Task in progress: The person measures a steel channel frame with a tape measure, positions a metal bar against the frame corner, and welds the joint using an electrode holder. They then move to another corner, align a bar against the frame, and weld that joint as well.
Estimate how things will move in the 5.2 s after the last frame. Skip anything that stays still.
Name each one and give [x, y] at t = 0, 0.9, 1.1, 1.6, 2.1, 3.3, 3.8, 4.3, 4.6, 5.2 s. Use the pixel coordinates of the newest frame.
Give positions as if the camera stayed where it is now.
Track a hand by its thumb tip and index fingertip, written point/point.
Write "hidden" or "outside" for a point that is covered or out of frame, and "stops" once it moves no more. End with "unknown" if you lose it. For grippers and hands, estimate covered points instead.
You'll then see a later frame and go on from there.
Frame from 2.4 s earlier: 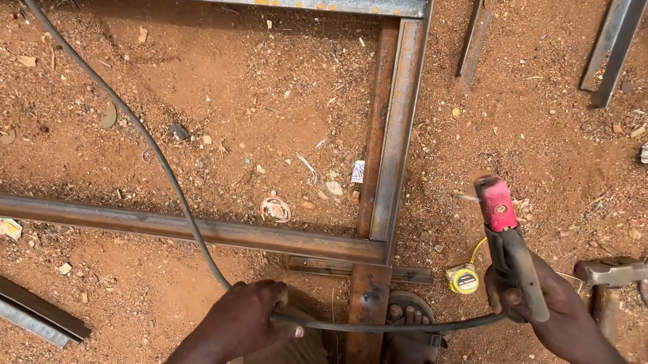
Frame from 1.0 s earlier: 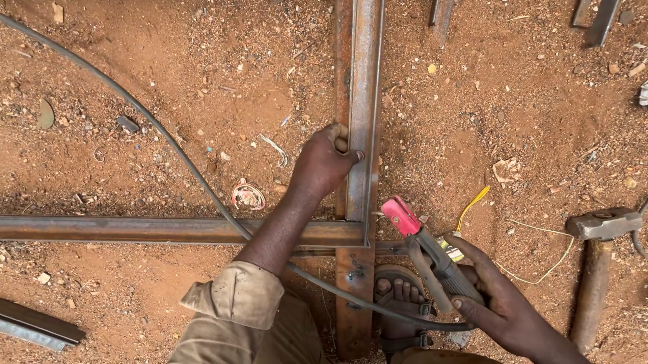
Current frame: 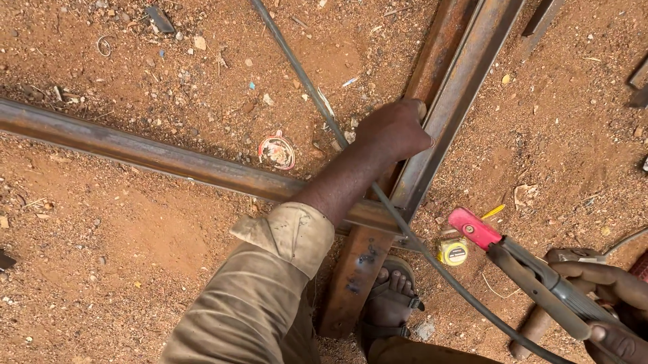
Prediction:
red-tipped electrode holder: [532, 271] [471, 226] [460, 229] [444, 234] [443, 239] [445, 243] [462, 242] [451, 242] [454, 243] [455, 249]
short steel angle crossbar: [456, 101] [447, 90] [449, 90] [451, 91] [454, 91] [450, 99] [451, 97] [455, 95] stops
left hand: [423, 144]/[419, 113] [430, 129]/[420, 124] [432, 117]/[421, 120] [430, 123]/[420, 118] [433, 124]/[420, 101] [430, 123]/[417, 114] [427, 125]/[416, 121] [433, 122]/[420, 119] [433, 127]/[422, 136] [436, 127]/[424, 136]
right hand: [578, 319]/[561, 270] [517, 259]/[511, 226] [486, 258]/[487, 229] [471, 268]/[471, 235] [471, 271]/[474, 242] [477, 280]/[474, 246] [500, 282]/[500, 248] [496, 283]/[492, 253] [492, 283]/[491, 249] [495, 290]/[495, 254]

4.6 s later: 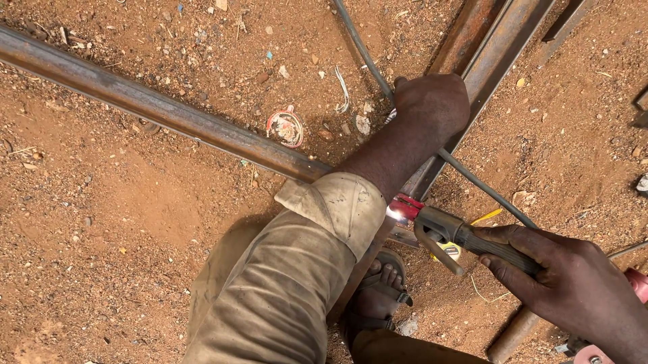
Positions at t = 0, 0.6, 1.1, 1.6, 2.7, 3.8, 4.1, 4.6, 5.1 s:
red-tipped electrode holder: [458, 232] [458, 238] [456, 241] [459, 236] [450, 243] [451, 241] [446, 243] [437, 244] [493, 276]
short steel angle crossbar: [479, 83] [480, 83] [480, 84] [483, 82] [480, 85] [480, 84] [480, 84] [479, 87] [460, 92]
left hand: [452, 112]/[438, 121] [456, 112]/[441, 121] [456, 114]/[443, 124] [458, 114]/[443, 128] [457, 118]/[442, 129] [459, 114]/[443, 127] [456, 116]/[444, 127] [455, 116]/[444, 126] [440, 115]/[421, 116]
right hand: [493, 273]/[494, 240] [496, 280]/[496, 246] [491, 285]/[492, 250] [499, 279]/[501, 247] [487, 285]/[484, 247] [492, 282]/[490, 247] [476, 285]/[473, 249] [456, 285]/[456, 254] [528, 311]/[520, 274]

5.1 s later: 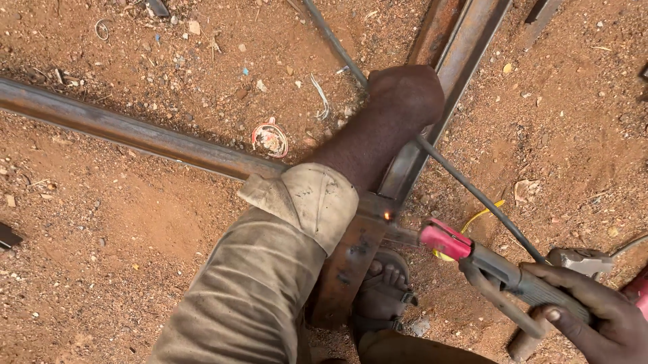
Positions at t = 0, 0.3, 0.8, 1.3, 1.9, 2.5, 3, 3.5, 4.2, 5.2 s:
red-tipped electrode holder: [506, 273] [510, 245] [528, 231] [493, 210] [479, 208] [474, 206] [474, 206] [471, 210] [480, 207] [482, 202]
short steel angle crossbar: [449, 86] [466, 82] [642, 31] outside outside outside [591, 47] [530, 58] [517, 61] [625, 81]
left hand: [430, 112]/[412, 115] [410, 110]/[404, 85] [404, 112]/[387, 100] [465, 67]/outside outside outside outside outside outside outside
right hand: [546, 309]/[535, 269] [507, 284]/[478, 261] [510, 246]/[501, 228] [474, 220]/[470, 210] [461, 221]/[458, 208] [456, 219]/[454, 206] [454, 220]/[454, 206] [449, 225]/[452, 210] [457, 223]/[457, 208] [460, 222]/[462, 204]

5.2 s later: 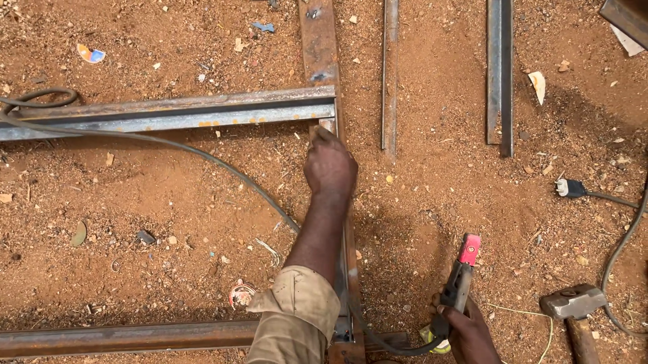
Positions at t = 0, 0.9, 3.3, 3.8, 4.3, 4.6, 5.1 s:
red-tipped electrode holder: [458, 283] [463, 282] outside outside hidden hidden [575, 246]
short steel angle crossbar: [338, 222] [335, 214] [368, 182] stops
left hand: [343, 153]/[314, 124] [343, 140]/[308, 124] unknown
right hand: [445, 311]/[446, 291] [447, 314]/[444, 286] outside unknown

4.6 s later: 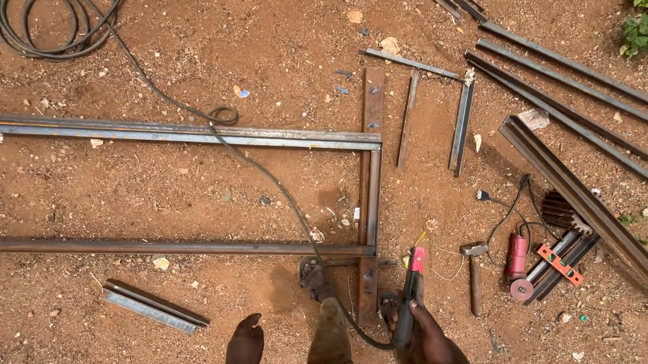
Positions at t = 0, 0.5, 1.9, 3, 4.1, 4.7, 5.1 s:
red-tipped electrode holder: [411, 293] [440, 227] [447, 181] stops
short steel angle crossbar: [374, 198] [374, 198] [384, 208] [387, 201] [391, 201] [389, 196] [391, 195]
left hand: [260, 327]/[259, 315] [311, 246]/[309, 237] [401, 176]/[383, 157] [363, 145]/[371, 134] [363, 146]/[371, 134] [373, 149]/[375, 134] [370, 150]/[375, 134]
right hand: [413, 298]/[396, 295] [440, 225]/[430, 230] [403, 154]/[408, 135] [387, 171]/[404, 154] [390, 165]/[402, 151] [396, 155]/[400, 140] [403, 144]/[406, 136]

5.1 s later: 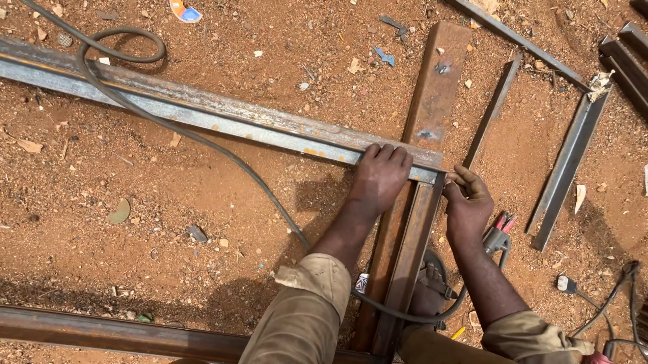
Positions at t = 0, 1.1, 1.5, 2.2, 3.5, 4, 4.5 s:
red-tipped electrode holder: [495, 237] [495, 237] [495, 237] [495, 237] [428, 221] [439, 211] [443, 209]
short steel angle crossbar: [408, 263] [399, 264] [394, 263] stops
left hand: [388, 179]/[402, 153] [383, 163]/[387, 151] [380, 160]/[389, 151] [370, 163]/[388, 152] [363, 161]/[384, 149] stops
right hand: [449, 180]/[456, 168] [429, 182]/[442, 172] [431, 178]/[442, 174] [469, 206]/[474, 203] [450, 253]/[447, 246] [466, 233]/[459, 237] [469, 228]/[469, 232]

